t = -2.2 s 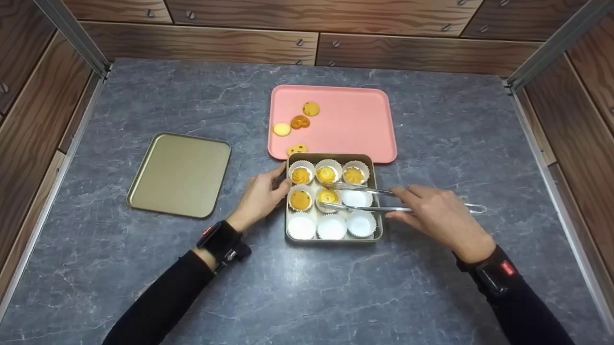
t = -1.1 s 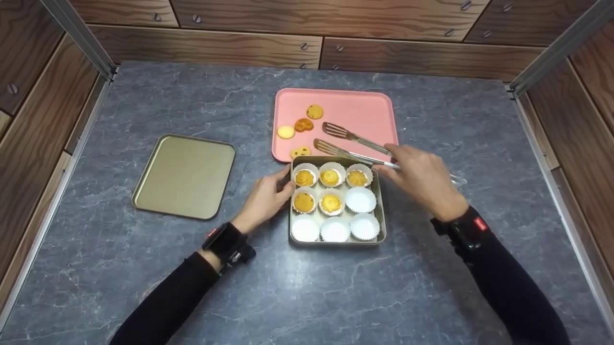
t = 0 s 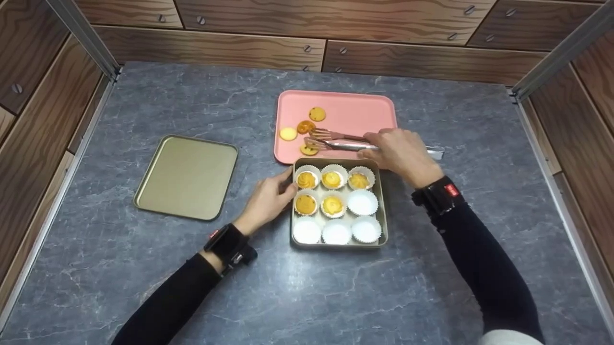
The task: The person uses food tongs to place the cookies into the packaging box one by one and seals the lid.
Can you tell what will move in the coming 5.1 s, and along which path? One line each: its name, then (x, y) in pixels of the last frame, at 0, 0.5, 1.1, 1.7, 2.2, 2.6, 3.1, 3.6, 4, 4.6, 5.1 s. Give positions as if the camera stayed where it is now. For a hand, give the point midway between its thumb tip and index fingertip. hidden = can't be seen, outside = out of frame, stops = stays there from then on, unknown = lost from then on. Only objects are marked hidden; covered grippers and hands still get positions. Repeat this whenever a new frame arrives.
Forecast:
metal food tongs: (369, 145) (372, 146) (378, 143) (382, 144) (383, 145) (386, 148) (396, 158) (410, 173) (418, 184) (430, 203) (434, 205)
chocolate chip cookie: (309, 149) (316, 145) (324, 140) (332, 137) (334, 136) (334, 136) (338, 138) (348, 150) (354, 161) (361, 192) (361, 200)
right hand: (371, 158) (373, 155) (377, 154) (382, 156) (385, 159) (389, 160) (397, 166) (409, 179) (417, 189) (430, 212) (429, 213)

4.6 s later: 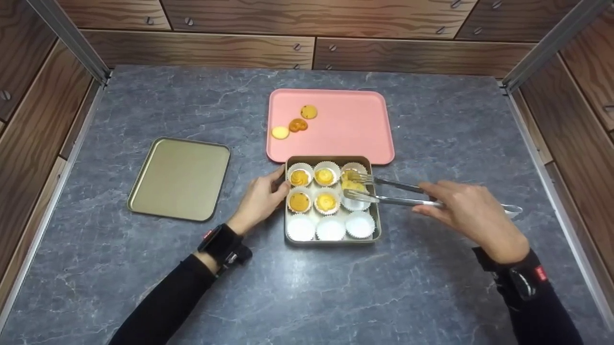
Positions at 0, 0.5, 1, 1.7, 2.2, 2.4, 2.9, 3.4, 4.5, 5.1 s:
metal food tongs: (422, 196) (425, 198) (422, 195) (404, 166) (383, 144) (378, 138) (361, 127) (357, 127) (360, 129) (372, 139)
chocolate chip cookie: (354, 188) (354, 195) (353, 196) stops
right hand: (422, 205) (421, 206) (416, 204) (404, 172) (384, 155) (379, 150) (367, 138) (360, 138) (362, 141) (373, 150)

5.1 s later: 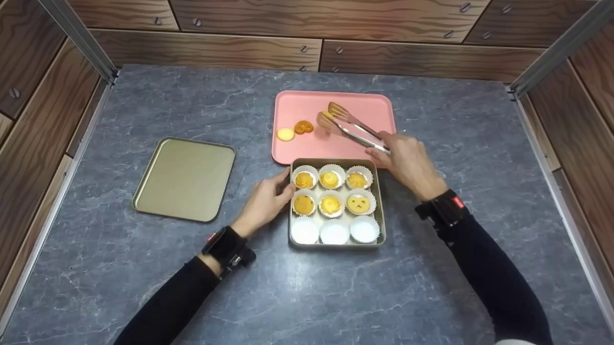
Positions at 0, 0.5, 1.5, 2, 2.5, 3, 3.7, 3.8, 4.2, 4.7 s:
metal food tongs: (378, 143) (389, 161) (394, 192) (381, 214) (375, 223) (369, 226) (376, 208) (376, 193) (378, 143) (366, 130)
golden round cookie with dark specks: (326, 118) (329, 134) (329, 170) (315, 207) (307, 224) (304, 229) stops
right hand: (379, 154) (386, 167) (395, 197) (387, 220) (379, 229) (375, 232) (380, 214) (383, 201) (383, 155) (368, 142)

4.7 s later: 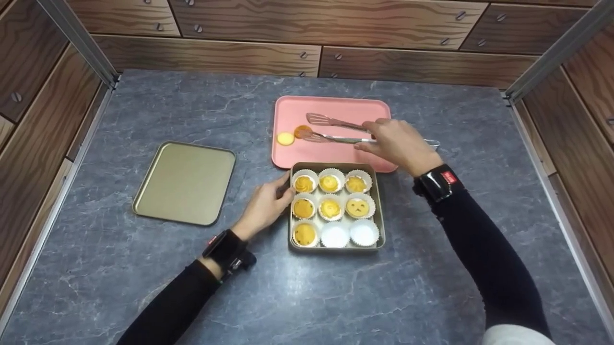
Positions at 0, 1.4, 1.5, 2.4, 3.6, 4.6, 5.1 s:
metal food tongs: (365, 135) (357, 137) (359, 136) (357, 141) (381, 161) (400, 200) (406, 217)
brown pretzel-shaped cookie: (303, 132) (304, 128) (303, 133) (305, 131) (323, 143) (333, 183) (335, 217)
right hand: (367, 147) (360, 149) (361, 149) (359, 152) (384, 171) (405, 207) (409, 225)

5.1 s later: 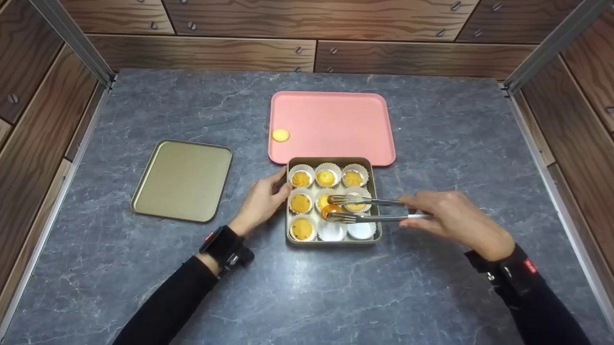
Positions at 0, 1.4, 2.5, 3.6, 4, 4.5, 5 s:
metal food tongs: (403, 210) (398, 221) (359, 147) (333, 137) (337, 138) (351, 140) (371, 149)
brown pretzel-shaped cookie: (332, 211) (330, 227) stops
pale yellow round cookie: (280, 135) (280, 135) (280, 135) (280, 134) (285, 134) (298, 131) (314, 128)
right hand: (406, 218) (400, 227) (361, 155) (335, 148) (339, 150) (354, 154) (372, 162)

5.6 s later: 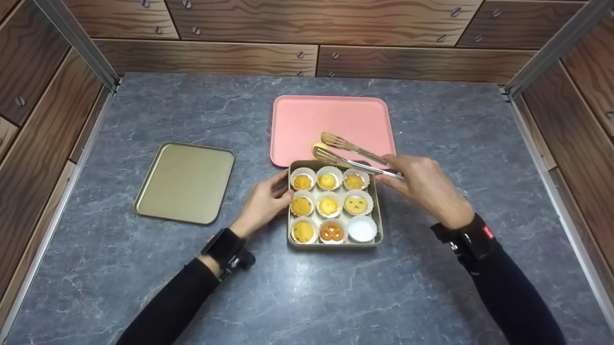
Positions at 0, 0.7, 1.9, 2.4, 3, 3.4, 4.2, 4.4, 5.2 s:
metal food tongs: (386, 168) (412, 191) (443, 222) (441, 221) (444, 201) (459, 176) (443, 175) stops
pale yellow round cookie: (320, 149) (342, 172) (363, 219) (363, 225) (359, 231) stops
left hand: (301, 186) (300, 186) (300, 186) (301, 186) (300, 186) (300, 187) (301, 186) (300, 187) (263, 168)
right hand: (384, 177) (409, 197) (440, 230) (433, 230) (439, 207) (460, 181) (446, 187) stops

